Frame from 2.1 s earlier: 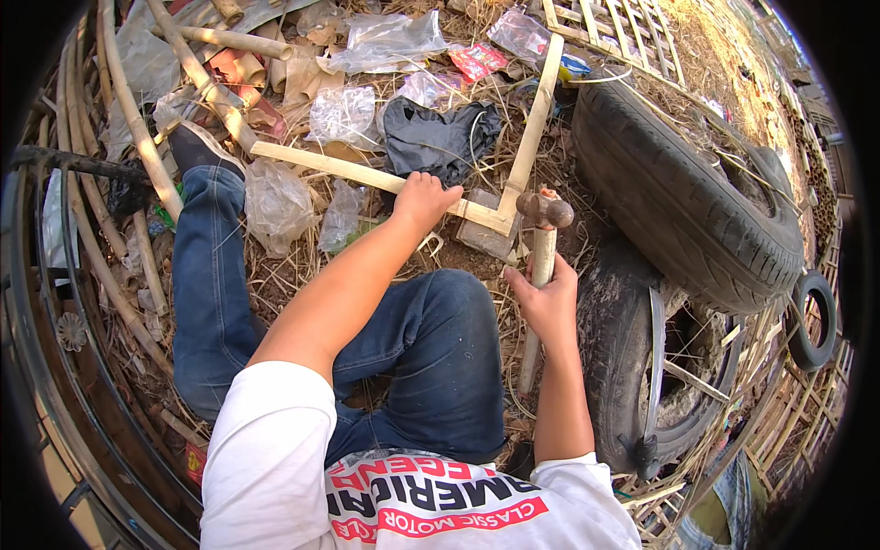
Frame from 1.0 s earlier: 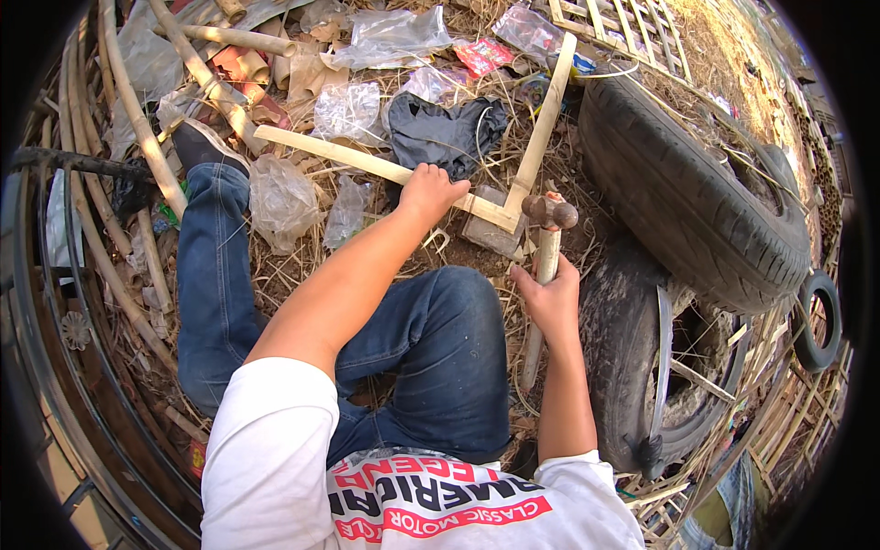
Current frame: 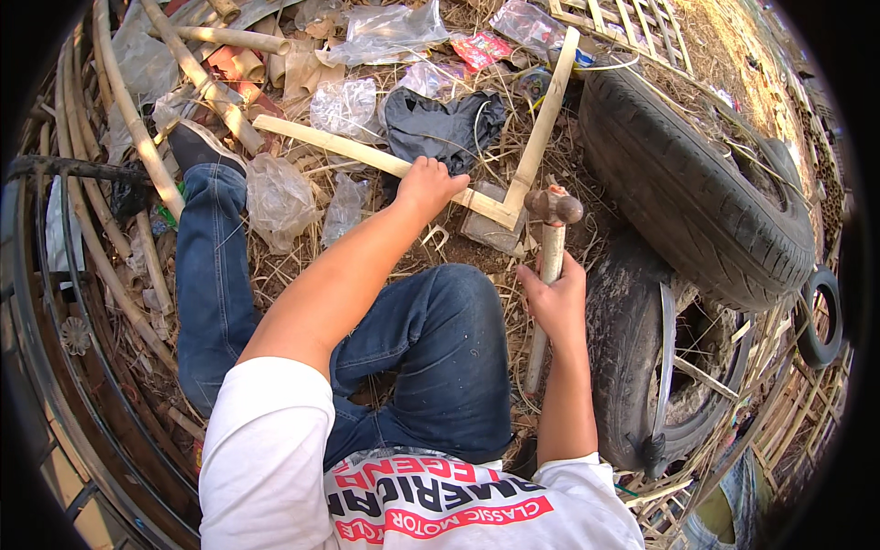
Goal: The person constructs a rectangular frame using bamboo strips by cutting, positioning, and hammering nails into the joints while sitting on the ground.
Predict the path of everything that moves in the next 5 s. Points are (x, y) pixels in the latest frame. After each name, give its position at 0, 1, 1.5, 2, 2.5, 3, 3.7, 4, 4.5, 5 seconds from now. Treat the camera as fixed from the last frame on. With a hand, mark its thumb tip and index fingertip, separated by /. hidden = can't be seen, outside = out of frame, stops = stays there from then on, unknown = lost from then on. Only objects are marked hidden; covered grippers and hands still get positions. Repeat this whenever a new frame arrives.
L-shaped bamboo frame piece: (490, 208) (488, 206) (490, 208) (493, 212) (464, 176) (469, 173) (465, 177) (469, 176) (478, 181) (483, 182)
wooden-handled hammer: (551, 254) (531, 256) (535, 261) (549, 291) (539, 287) (534, 246) (512, 211) (523, 220) (518, 198) (509, 199)
left hand: (442, 189)/(456, 180) (444, 189)/(457, 183) (442, 191)/(458, 182) (444, 194)/(454, 188) (416, 150)/(429, 145) (425, 150)/(433, 149) (420, 156)/(432, 152) (425, 164)/(440, 143) (466, 149)/(454, 161) (468, 151)/(453, 167)
right hand: (522, 269)/(536, 268) (513, 268)/(524, 264) (517, 267)/(527, 271) (528, 299)/(535, 302) (519, 296)/(527, 300) (532, 235)/(522, 261) (511, 191)/(505, 227) (526, 201)/(515, 237) (516, 181)/(518, 218) (502, 183)/(513, 217)

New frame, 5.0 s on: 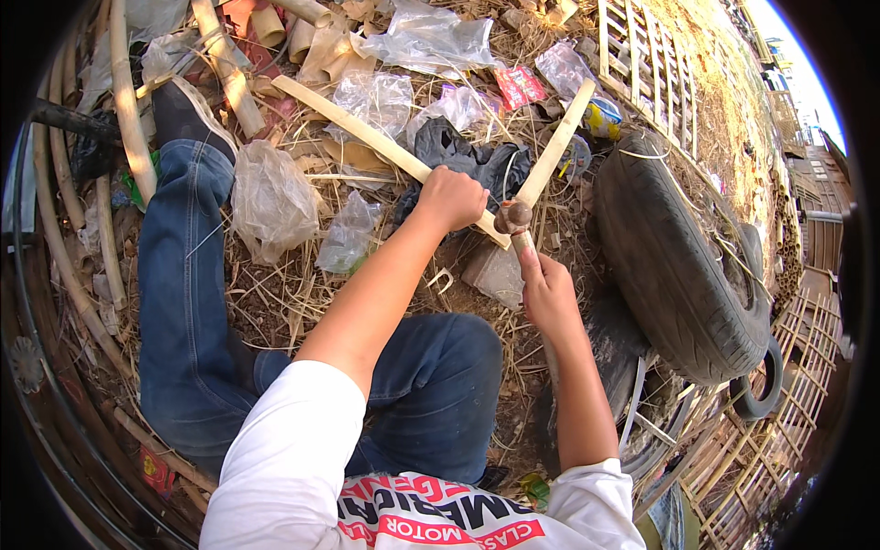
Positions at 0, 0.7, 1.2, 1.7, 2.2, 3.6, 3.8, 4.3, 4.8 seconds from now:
wooden-handled hammer: (528, 263) (532, 263) (543, 253) (546, 261) (549, 253) (548, 245) (553, 251) (536, 261) (539, 260)
right hand: (528, 247)/(526, 279) (532, 249)/(532, 274) (540, 241)/(536, 271) (538, 244)/(534, 277) (544, 240)/(539, 274) (546, 228)/(541, 264) (556, 234)/(547, 272) (536, 242)/(536, 274) (543, 239)/(538, 274)

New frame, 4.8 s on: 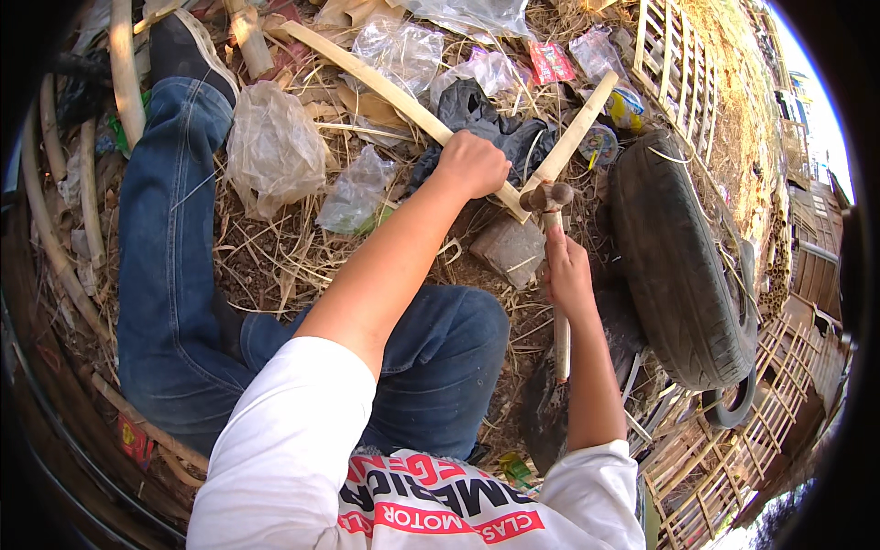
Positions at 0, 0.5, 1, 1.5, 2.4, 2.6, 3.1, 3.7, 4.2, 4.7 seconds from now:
L-shaped bamboo frame piece: (510, 198) (510, 203) (513, 200) (510, 199) (506, 242) (501, 239) (499, 240) (596, 168) (494, 284) (364, 401)
wooden-handled hammer: (555, 245) (552, 247) (568, 250) (571, 249) (550, 338) (548, 331) (536, 300) (525, 321) (500, 324) (511, 326)
left hand: (506, 170)/(482, 177) (510, 168)/(485, 173) (506, 168)/(481, 174) (503, 169)/(477, 175) (508, 205)/(479, 209) (498, 204)/(471, 209) (497, 204)/(470, 210) (579, 140)/(528, 148) (489, 245)/(437, 243) (376, 383)/(344, 367)
right hand: (563, 224)/(552, 259) (557, 226)/(549, 258) (575, 232)/(557, 263) (572, 235)/(552, 268) (559, 330)/(534, 347) (558, 323)/(534, 343) (540, 292)/(523, 304) (523, 312)/(516, 320) (506, 319)/(527, 313) (488, 316)/(485, 287)

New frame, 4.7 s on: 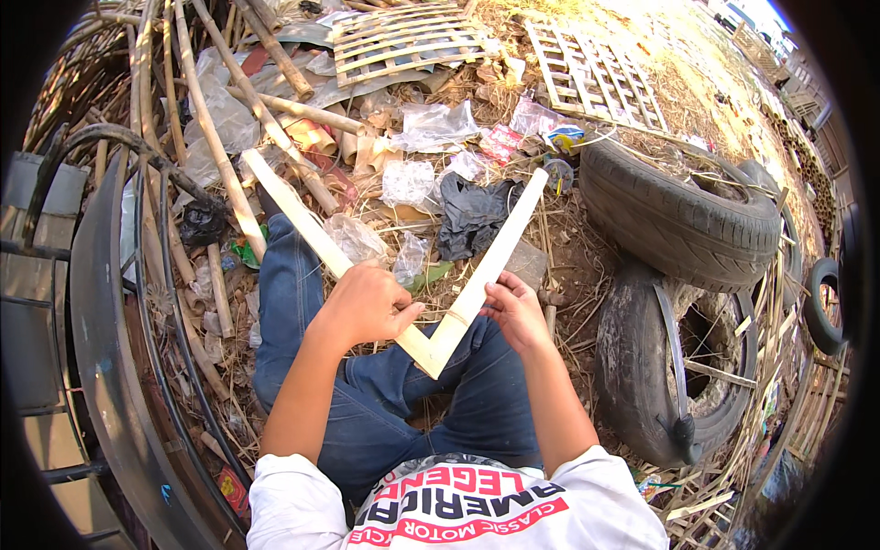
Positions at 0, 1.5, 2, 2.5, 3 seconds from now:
L-shaped bamboo frame piece: (424, 352) (360, 344) (392, 284) (411, 280) (412, 279)
left hand: (417, 309)/(400, 308) (364, 295)/(367, 288) (392, 247)/(391, 240) (414, 246)/(414, 240) (412, 250)/(404, 231)
right hand: (491, 281)/(489, 272) (459, 322)/(458, 322) (471, 282)/(468, 281) (483, 271)/(479, 276) (512, 342)/(535, 311)

